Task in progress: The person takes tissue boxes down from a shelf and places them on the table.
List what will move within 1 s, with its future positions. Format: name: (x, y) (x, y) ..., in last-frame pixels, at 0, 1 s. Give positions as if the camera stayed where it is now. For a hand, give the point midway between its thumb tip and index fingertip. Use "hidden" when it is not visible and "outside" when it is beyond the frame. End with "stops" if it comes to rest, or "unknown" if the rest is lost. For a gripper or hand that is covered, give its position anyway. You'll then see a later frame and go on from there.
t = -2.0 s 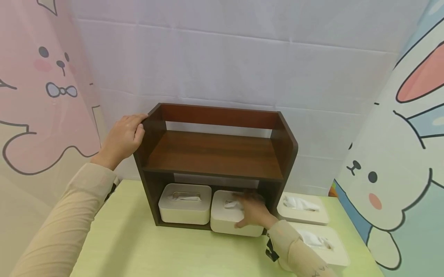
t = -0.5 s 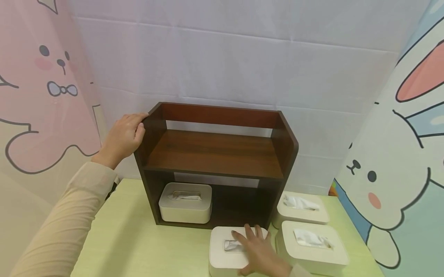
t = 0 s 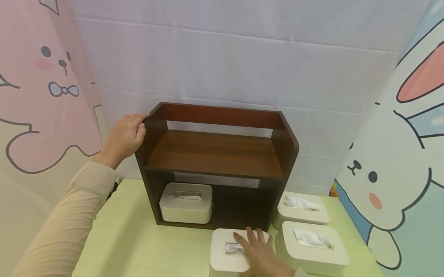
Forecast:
right hand: (236, 255) (225, 234)

